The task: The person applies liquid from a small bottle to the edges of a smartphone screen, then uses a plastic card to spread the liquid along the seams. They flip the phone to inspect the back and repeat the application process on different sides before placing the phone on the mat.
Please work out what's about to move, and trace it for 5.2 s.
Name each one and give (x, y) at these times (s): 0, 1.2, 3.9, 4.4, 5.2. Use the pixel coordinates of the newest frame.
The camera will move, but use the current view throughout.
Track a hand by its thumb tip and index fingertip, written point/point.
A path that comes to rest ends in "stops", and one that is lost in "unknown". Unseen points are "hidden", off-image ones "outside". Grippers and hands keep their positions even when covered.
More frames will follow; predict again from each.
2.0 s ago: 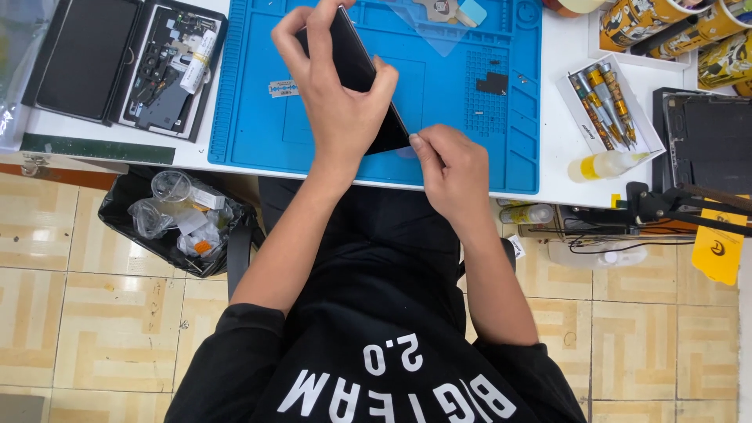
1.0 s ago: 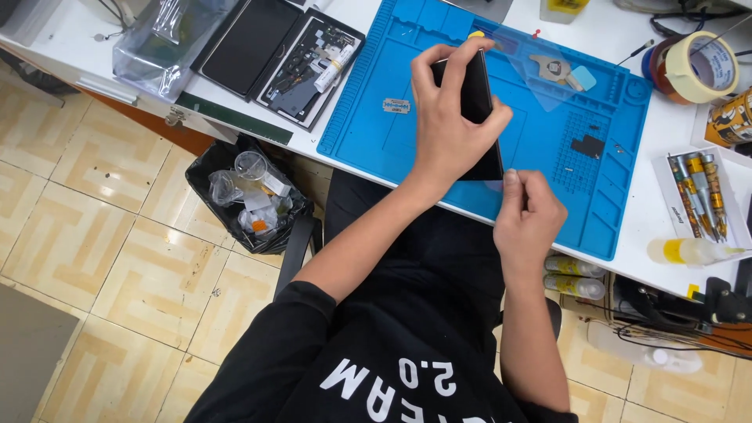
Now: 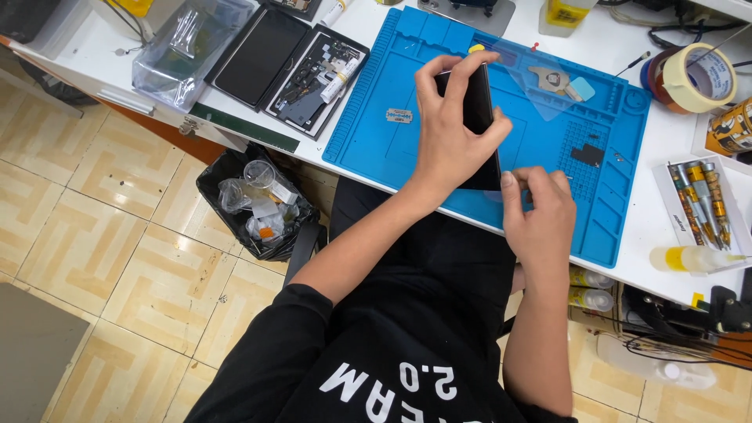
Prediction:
black smartphone screen: (475, 123) (477, 142) stops
thin purple plastic card: (493, 195) (508, 197) stops
left hand: (499, 112)/(493, 61) (472, 330)/(514, 318) unknown
right hand: (508, 177)/(508, 185) (495, 172)/(507, 161) (507, 168)/(508, 165) (506, 170)/(507, 167) (455, 230)/(443, 203)

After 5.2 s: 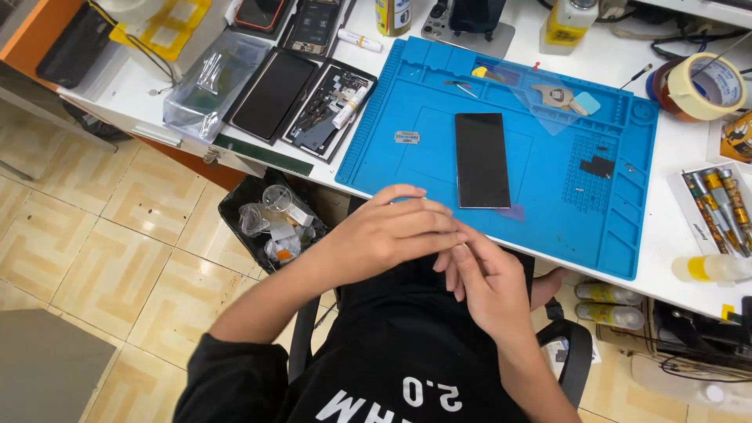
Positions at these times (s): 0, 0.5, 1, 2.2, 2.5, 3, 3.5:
white printed paper receipt: hidden (448, 229) (446, 232) (456, 232) (454, 244) (467, 242) (462, 226)
yellow rubber band: hidden (451, 239) (382, 179) (406, 156) stops
left hand: (444, 240)/(464, 232) (443, 246)/(446, 239) (382, 177)/(384, 178) (471, 242)/(476, 214) (467, 254)/(459, 228) (459, 259)/(458, 242) (407, 207)/(403, 182)
right hand: (462, 245)/(449, 219) (449, 257)/(455, 223) (451, 251)/(454, 225) (446, 247)/(466, 230) (447, 255)/(468, 236) (479, 243)/(466, 214) (490, 264)/(514, 249)

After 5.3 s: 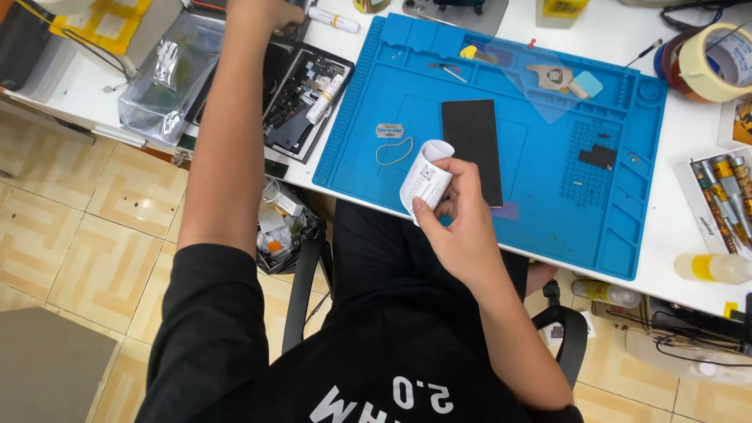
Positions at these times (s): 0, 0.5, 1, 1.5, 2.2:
white printed paper receipt: (427, 180) (411, 164) (415, 152) (385, 144) hidden
box tray holding an opened phone: hidden hidden (291, 18) outside (449, 173)
right hand: (417, 202)/(437, 168) (407, 185)/(410, 136) (399, 164)/(424, 110) (376, 150)/(378, 106) (438, 201)/(447, 147)

